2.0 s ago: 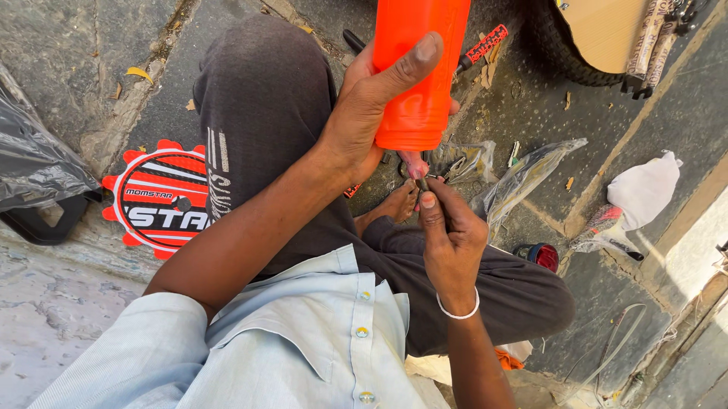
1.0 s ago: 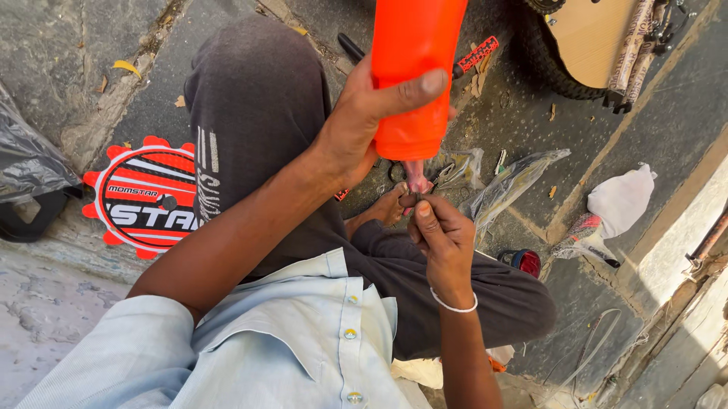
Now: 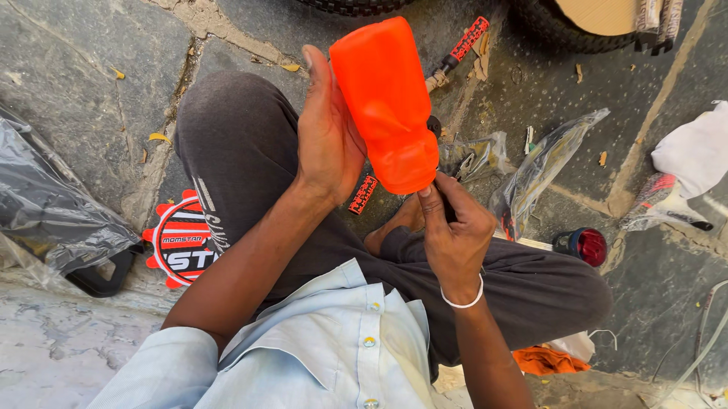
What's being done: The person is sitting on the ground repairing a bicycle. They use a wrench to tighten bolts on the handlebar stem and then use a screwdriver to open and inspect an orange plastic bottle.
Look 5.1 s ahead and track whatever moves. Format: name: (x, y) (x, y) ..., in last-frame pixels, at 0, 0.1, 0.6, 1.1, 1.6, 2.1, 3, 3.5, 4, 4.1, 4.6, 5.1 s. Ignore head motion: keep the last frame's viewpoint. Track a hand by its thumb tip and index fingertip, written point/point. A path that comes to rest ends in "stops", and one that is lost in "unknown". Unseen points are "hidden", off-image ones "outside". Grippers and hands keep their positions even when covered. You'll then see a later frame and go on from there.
orange plastic bottle: (384, 105) (383, 102) (376, 101) (373, 109) (370, 128) (419, 123) (361, 113) (354, 86) (346, 86) (345, 85) (344, 90) (346, 91)
pink-handled screwdriver: (425, 191) (424, 189) hidden hidden hidden (432, 269) (391, 208) (383, 200) (369, 205) stops
left hand: (309, 63)/(376, 48) (315, 64)/(376, 44) (313, 55)/(365, 44) (340, 72)/(349, 27) (382, 99)/(350, 54) (370, 86)/(384, 55) (340, 65)/(362, 12) (332, 24)/(354, 20) (332, 23)/(341, 13) (328, 20)/(340, 12) (322, 22)/(343, 18) (316, 15)/(351, 15)
right hand: (423, 185)/(432, 171) (421, 184)/(425, 175) (410, 185)/(406, 188) (399, 184)/(395, 189) (391, 201)/(386, 195) (428, 210)/(417, 214) (391, 227)/(384, 208) (377, 226)/(375, 214) (368, 231)/(369, 215) (363, 229)/(365, 214) (369, 224)/(369, 210) (360, 217)/(360, 202)

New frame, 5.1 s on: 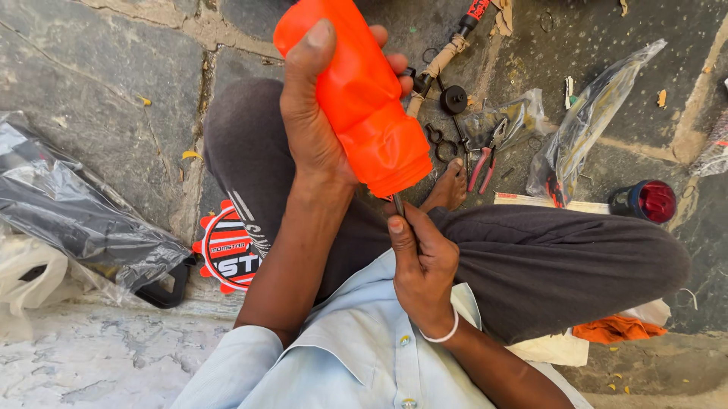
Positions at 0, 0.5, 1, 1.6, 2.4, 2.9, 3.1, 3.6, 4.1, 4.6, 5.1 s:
orange plastic bottle: (357, 93) (363, 91) (363, 94) (359, 95) (345, 79) (364, 104) (375, 93) (377, 66) (383, 70) (449, 102) (499, 165)
pink-handled screwdriver: (398, 203) (393, 201) (415, 196) (409, 197) (512, 113) (498, 136) (493, 145) (480, 166) stops
black bottle cap: (453, 100) (453, 100) (453, 100) (453, 100) (453, 100) (446, 81) (443, 85) (441, 93) (426, 85) (440, 97) (571, 202)
left hand: (314, 22)/(352, 9) (308, 32)/(353, 10) (323, 26)/(348, 12) (316, 28)/(355, 14) (297, 34)/(323, 38) (348, 55)/(365, 71) (349, 47)/(370, 64) (340, 49)/(352, 60) (359, 52)/(357, 69) (436, 73)/(424, 84) (502, 139)/(463, 116)
right hand: (390, 217)/(388, 199) (389, 211)/(388, 197) (415, 219)/(420, 203) (407, 221)/(409, 208) (508, 143)/(512, 147) (436, 117)/(450, 83) (438, 124)/(447, 95) (458, 132)/(454, 98) (445, 118)/(462, 85) (515, 140)/(543, 65) (644, 123)/(585, 119)

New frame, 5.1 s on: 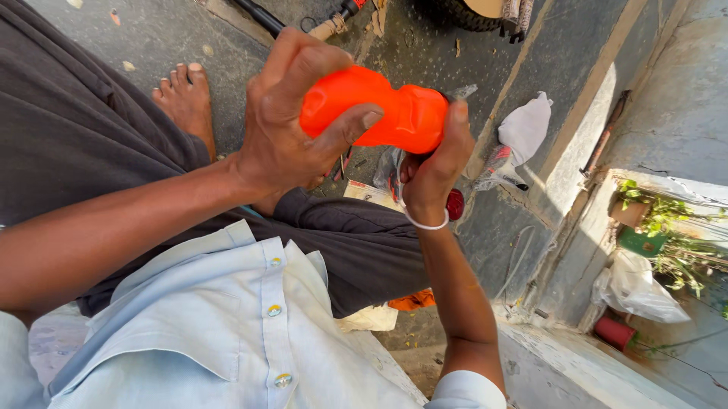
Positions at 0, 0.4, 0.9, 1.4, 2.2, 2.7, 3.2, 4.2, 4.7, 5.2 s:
orange plastic bottle: (371, 110) (368, 125) (371, 119) (359, 121) (358, 98) (168, 12) outside stops
black bottle cap: (445, 120) (428, 164) (445, 161) (432, 154) (401, 133) (174, 56) outside stops
black plastic ring clamp: (296, 126) (296, 126) (296, 126) (296, 126) (296, 126) (296, 126) (296, 126) (292, 120) (277, 114) (318, 118)
left hand: (371, 97)/(337, 67) (372, 92)/(346, 71) (370, 67)/(352, 67) (359, 80)/(346, 77) (363, 71)/(357, 59) unknown
right hand: (468, 118)/(428, 111) (457, 105)/(412, 114) (448, 133)/(429, 117) (412, 153)/(416, 125) (413, 90)/(385, 117) (332, 125)/(342, 123) (336, 100)/(348, 96) (342, 99)/(346, 92) (284, 120)/(287, 102) (346, 118)/(334, 100)

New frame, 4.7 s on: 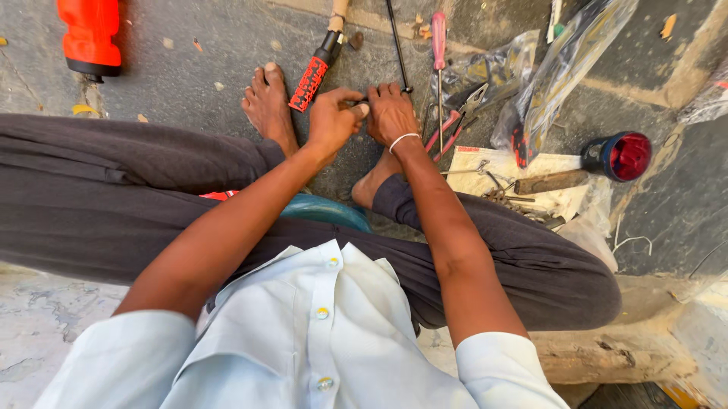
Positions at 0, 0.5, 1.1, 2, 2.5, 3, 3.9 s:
black plastic ring clamp: (364, 103) (380, 151) (377, 177) (348, 134) (355, 144) (379, 174) (403, 229)
small metal bolt: hidden hidden hidden hidden hidden (451, 71) (442, 260)
left hand: (365, 108)/(363, 95) (359, 174)/(361, 158) (364, 198)/(361, 186) (344, 134)/(345, 117) (339, 113)/(367, 115) (365, 168)/(399, 168) (397, 263)/(420, 261)
right hand: (370, 112)/(370, 91) (403, 172)/(391, 140) (400, 197)/(390, 165) (483, 61)/(490, 56) (449, 63)/(455, 55) (469, 80)/(471, 62) (437, 277)/(457, 267)

